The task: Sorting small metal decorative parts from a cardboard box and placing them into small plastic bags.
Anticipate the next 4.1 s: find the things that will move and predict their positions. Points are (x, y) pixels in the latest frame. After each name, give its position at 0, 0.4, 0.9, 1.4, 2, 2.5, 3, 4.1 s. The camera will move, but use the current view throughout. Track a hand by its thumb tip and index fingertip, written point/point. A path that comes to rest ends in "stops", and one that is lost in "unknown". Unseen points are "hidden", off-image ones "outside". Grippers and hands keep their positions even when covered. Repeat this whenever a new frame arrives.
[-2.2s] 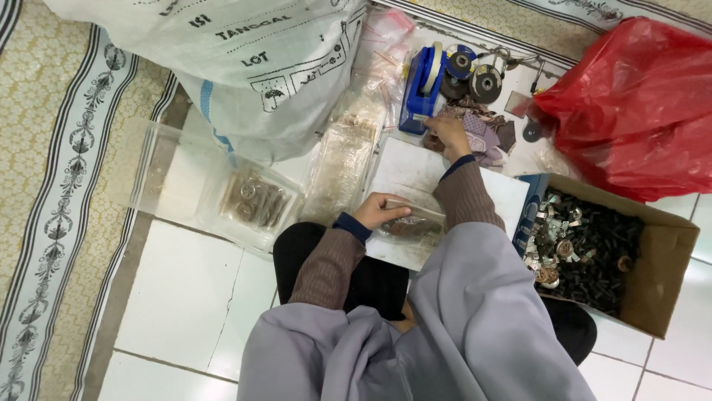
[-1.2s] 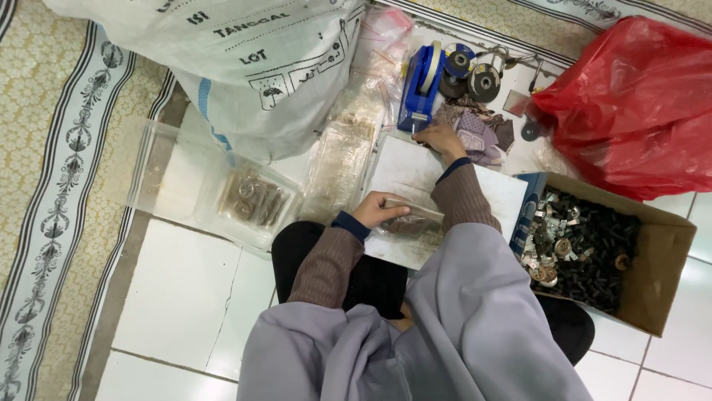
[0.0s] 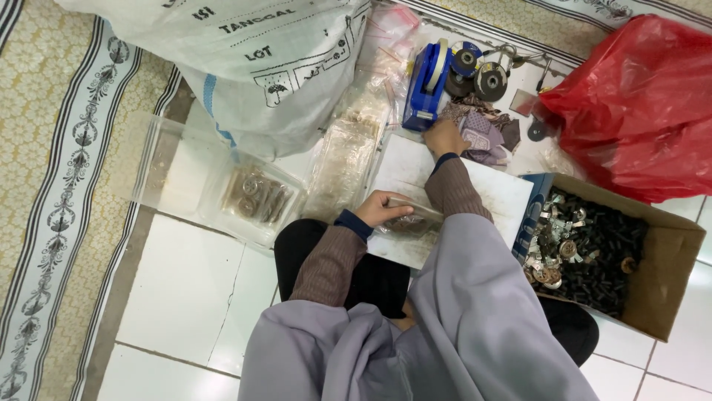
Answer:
small clear plastic bag of metal parts: (412, 219) (416, 219) (413, 199) (468, 244) (478, 260) (480, 260) (485, 262) (492, 288)
left hand: (414, 213)/(415, 203) (415, 214)/(417, 203) (411, 198)/(411, 189) (464, 241)/(463, 228) (474, 260)/(476, 247) (479, 260)/(477, 251) (481, 264)/(484, 257) (493, 285)/(492, 269)
right hand: (423, 133)/(428, 131) (438, 138)/(441, 139) (469, 196)/(460, 193) (468, 258)/(465, 252) (477, 270)/(477, 269) (478, 262)/(476, 269) (481, 264)/(476, 273) (503, 289)/(506, 283)

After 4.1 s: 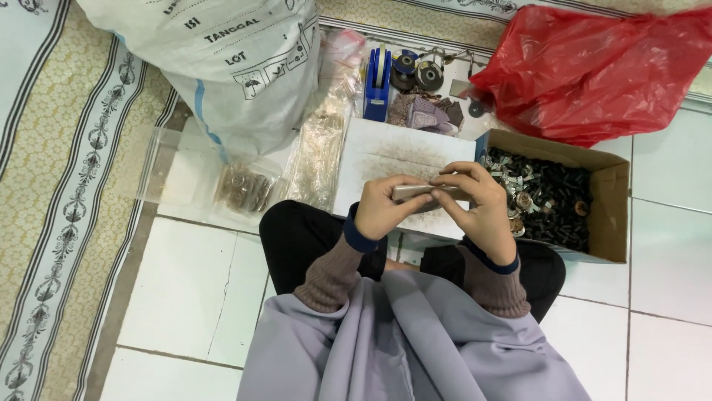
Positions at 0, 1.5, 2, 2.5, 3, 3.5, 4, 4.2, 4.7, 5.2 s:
small clear plastic bag of metal parts: (428, 194) (439, 188) (438, 190) (440, 187) (436, 181) (431, 167) (429, 174) (414, 179) (354, 180) (259, 181)
left hand: (431, 195)/(428, 182) (450, 206)/(444, 186) (446, 192)/(446, 173) (439, 193)/(438, 175) (442, 186)/(437, 171) (422, 163)/(422, 156) (421, 187)/(415, 167) (410, 187)/(405, 179) (345, 185)/(345, 197) (252, 193)/(247, 193)
right hand: (434, 190)/(434, 180) (453, 181)/(450, 187) (446, 190)/(444, 189) (451, 179)/(451, 175) (443, 177)/(445, 170) (434, 179)/(433, 168) (430, 183)/(431, 175) (422, 188)/(422, 175) (377, 178)/(380, 156) (276, 175)/(275, 158)

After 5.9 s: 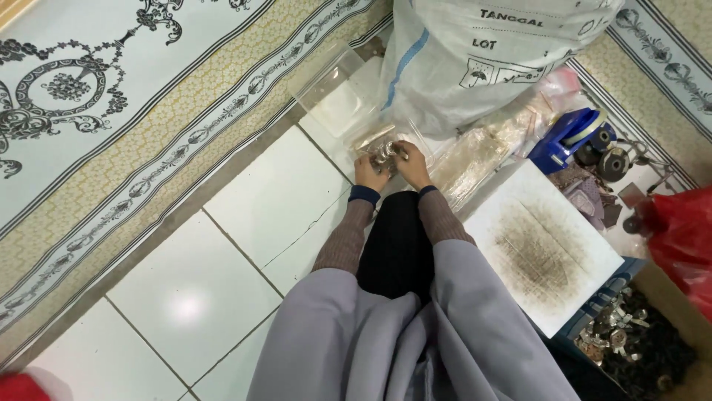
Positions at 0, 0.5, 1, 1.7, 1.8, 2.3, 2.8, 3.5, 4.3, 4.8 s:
left hand: (385, 167)/(372, 154) (387, 175)/(388, 154) (383, 176)/(379, 148) (384, 172)/(376, 144) (389, 168)/(380, 143) (476, 177)/(475, 147) (552, 238)/(565, 209) (601, 331)/(623, 311) (580, 326)/(588, 312) (586, 324)/(593, 310)
right hand: (394, 154)/(392, 141) (393, 160)/(390, 146) (396, 164)/(385, 145) (400, 159)/(390, 139) (404, 159)/(395, 140) (491, 179)/(491, 160) (563, 242)/(578, 226) (629, 336)/(644, 336) (594, 325)/(599, 320) (597, 324)/(597, 318)

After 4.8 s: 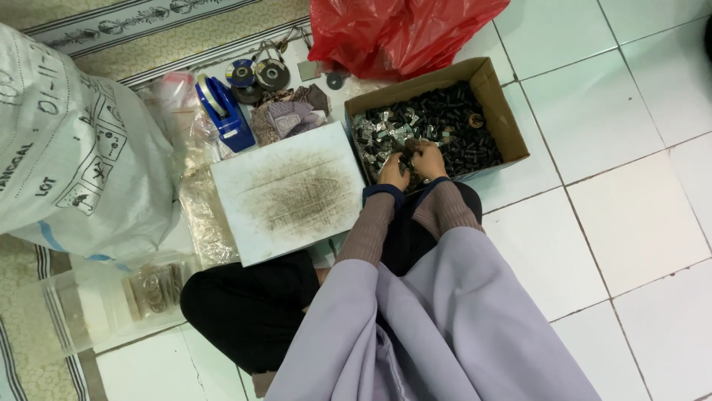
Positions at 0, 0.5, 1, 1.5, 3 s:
round metal decorative part: hidden (401, 145) (401, 151) (337, 173) (305, 186)
left hand: (406, 168)/(400, 153) (400, 156)/(388, 141) (401, 152)/(393, 143) (333, 178)/(327, 170) (402, 138)/(396, 131)
right hand: (415, 154)/(414, 148) (415, 147)/(405, 143) (413, 151)/(407, 148) (340, 177)/(342, 163) (406, 134)/(410, 129)

